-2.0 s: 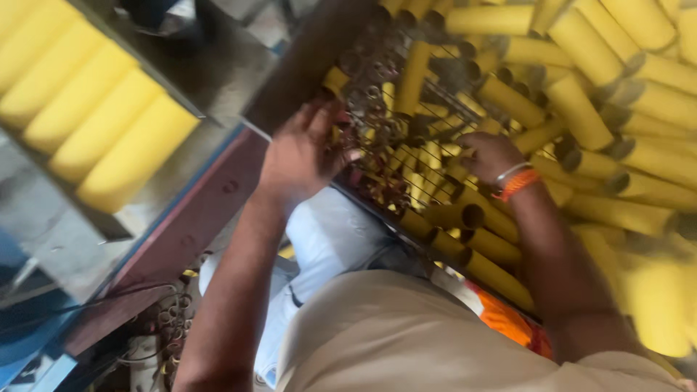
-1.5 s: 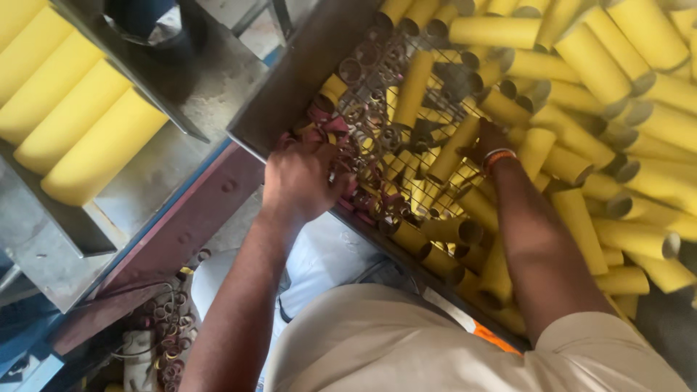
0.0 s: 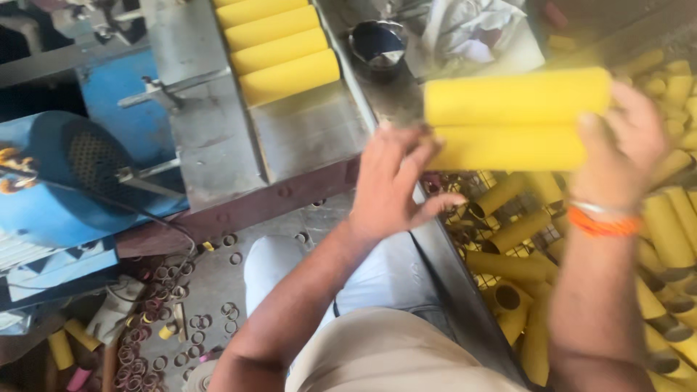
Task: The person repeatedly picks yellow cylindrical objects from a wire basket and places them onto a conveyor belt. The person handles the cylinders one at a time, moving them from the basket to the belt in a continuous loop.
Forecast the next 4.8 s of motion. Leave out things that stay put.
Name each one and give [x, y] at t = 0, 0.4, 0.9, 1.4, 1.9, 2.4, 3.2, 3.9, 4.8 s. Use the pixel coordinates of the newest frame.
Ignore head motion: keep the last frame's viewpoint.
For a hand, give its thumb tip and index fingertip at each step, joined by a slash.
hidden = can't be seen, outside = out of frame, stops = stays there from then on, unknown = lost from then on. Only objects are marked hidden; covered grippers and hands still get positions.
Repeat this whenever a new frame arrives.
pair of yellow tubes: [514, 120] [323, 114] [292, 91] stops
pair of yellow tubes: hidden hidden hidden hidden hidden [525, 146] [317, 127] [283, 90] [283, 90]
left hand: [454, 200]/[431, 143] [329, 165]/[304, 77] [390, 160]/[371, 97] [455, 197]/[457, 169] [462, 195]/[459, 175] [480, 197]/[468, 139] [332, 172]/[305, 98] [381, 229]/[377, 219] [370, 214]/[358, 208]
right hand: [586, 123]/[605, 94] [350, 101]/[353, 86] [532, 201]/[536, 193] [470, 236]/[491, 204] [462, 209]/[464, 203] [574, 144]/[572, 134] [403, 104]/[396, 94] [443, 275]/[434, 262] [520, 251]/[534, 231]

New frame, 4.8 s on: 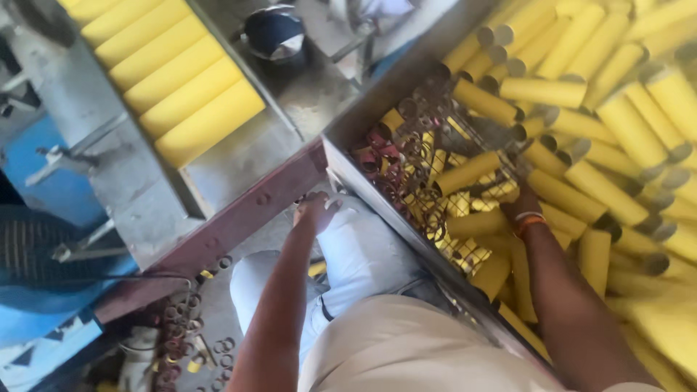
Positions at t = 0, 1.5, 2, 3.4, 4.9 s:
pair of yellow tubes: hidden [223, 129] [121, 61] stops
yellow tube: hidden hidden hidden [473, 165] [138, 83]
yellow tube: hidden hidden hidden [492, 204] [171, 41]
left hand: [340, 204]/[328, 200] [345, 208]/[331, 198] [341, 208]/[332, 196] [446, 180]/[428, 125] [247, 207]/[208, 177]
right hand: [498, 198]/[508, 174] [245, 85]/[238, 72] [501, 185]/[502, 180] [519, 157]/[517, 141] outside

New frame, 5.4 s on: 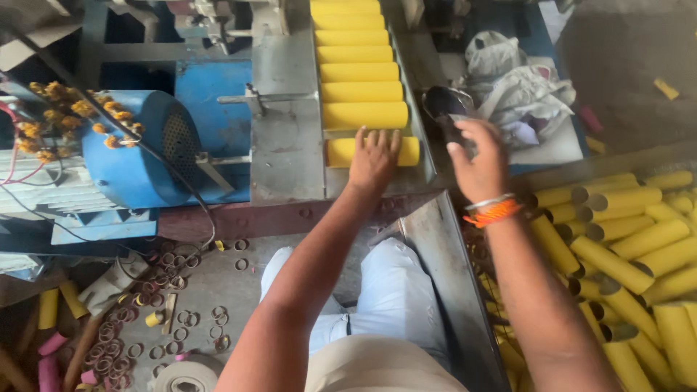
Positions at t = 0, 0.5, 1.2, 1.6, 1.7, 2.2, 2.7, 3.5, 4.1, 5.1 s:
yellow tube: [372, 151] [380, 105] [380, 105] [380, 105] [380, 105] [380, 105] [380, 105] [380, 105] [380, 105] hidden
pair of yellow tubes: hidden hidden hidden hidden [559, 234] [507, 161] [384, 143] [376, 94] stops
pair of yellow tubes: hidden hidden hidden hidden hidden hidden hidden hidden [597, 247] [379, 126]
left hand: [390, 151]/[397, 127] [501, 221]/[498, 199] [506, 237]/[495, 228] [504, 237]/[495, 219] [512, 240]/[502, 218] [480, 217]/[484, 134] [377, 190]/[379, 120] [508, 255]/[508, 236] [533, 256]/[526, 216] [443, 180]/[441, 126]
right hand: [454, 148]/[460, 126] [514, 272]/[515, 265] [512, 219]/[508, 210] [535, 234]/[534, 236] [581, 238]/[577, 228] [543, 163]/[553, 134] [495, 179]/[490, 167] [482, 325]/[490, 324] [647, 269]/[652, 254] [532, 283]/[529, 275]

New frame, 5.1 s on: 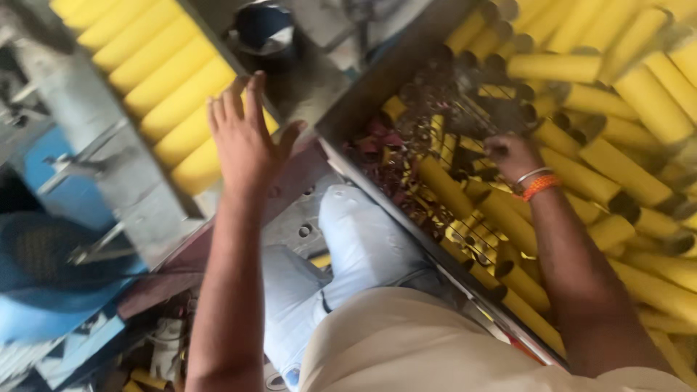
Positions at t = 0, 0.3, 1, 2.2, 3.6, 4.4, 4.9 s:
pair of yellow tubes: hidden hidden hidden [236, 144] [185, 100] stops
pair of yellow tubes: hidden hidden hidden hidden [489, 181] [494, 134] [216, 149]
left hand: [307, 127]/[259, 77] [412, 163]/[405, 129] [424, 161]/[411, 135] [280, 167]/[228, 103] [404, 145]/[391, 128] [410, 167]/[397, 119] [282, 163]/[204, 84]
right hand: [487, 149]/[483, 142] [443, 183]/[440, 177] [499, 216]/[492, 208] [284, 99]/[264, 92] [431, 198]/[439, 169] [556, 105]/[552, 97] [271, 104]/[248, 91]

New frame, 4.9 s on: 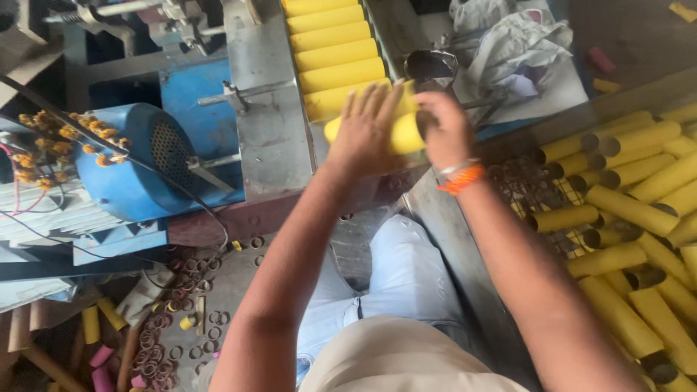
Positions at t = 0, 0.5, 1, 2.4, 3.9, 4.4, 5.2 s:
pair of yellow tubes: [376, 125] [352, 135] [329, 51] stops
pair of yellow tubes: hidden hidden [518, 318] [471, 139] [322, 63] stops
left hand: [411, 161]/[397, 77] [395, 157]/[379, 101] [494, 227]/[498, 194] [421, 213]/[403, 215] [493, 249]/[498, 221] [491, 242]/[486, 212] [439, 221]/[431, 195]
right hand: [425, 116]/[417, 98] [554, 208]/[558, 202] [546, 298]/[555, 297] [543, 125]/[541, 113] [618, 335]/[644, 340] [611, 350]/[624, 336] [551, 165]/[567, 139]

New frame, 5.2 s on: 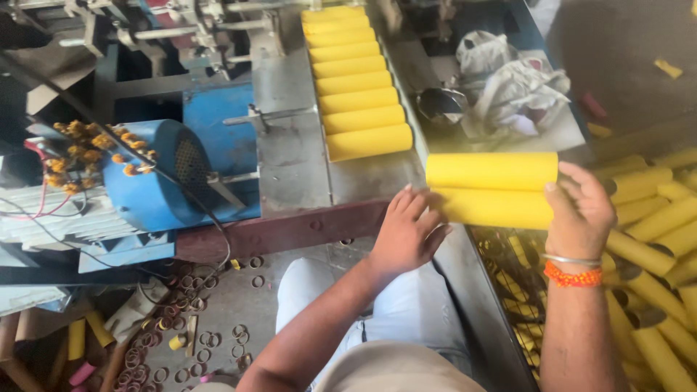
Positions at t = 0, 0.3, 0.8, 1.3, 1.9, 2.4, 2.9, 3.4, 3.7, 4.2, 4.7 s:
pair of yellow tubes: [492, 189] [439, 177] [369, 158] [349, 122] stops
yellow tube: hidden hidden hidden hidden hidden [524, 219] [369, 175] [354, 148] [345, 139] stops
yellow tube: hidden hidden hidden hidden hidden [541, 275] [493, 70] [442, 74] [454, 54] [457, 83] [371, 154]
left hand: [453, 231]/[446, 208] [430, 228]/[414, 190] [377, 198]/[364, 136] [503, 245]/[504, 206] [502, 239]/[493, 208] [507, 244]/[513, 196] [376, 191]/[391, 158] [388, 188]/[385, 150] [399, 194]/[396, 163] [421, 173]/[419, 131] [382, 160]/[396, 126]
right hand: [548, 186]/[562, 165] [494, 165]/[500, 142] [460, 158]/[460, 152] [508, 287]/[516, 269] [534, 253]/[530, 250] [612, 254]/[607, 241] [563, 37]/[555, 22] [479, 41]/[464, 30] [492, 19]/[476, 10] [508, 64]/[501, 43] [509, 156]/[506, 148]

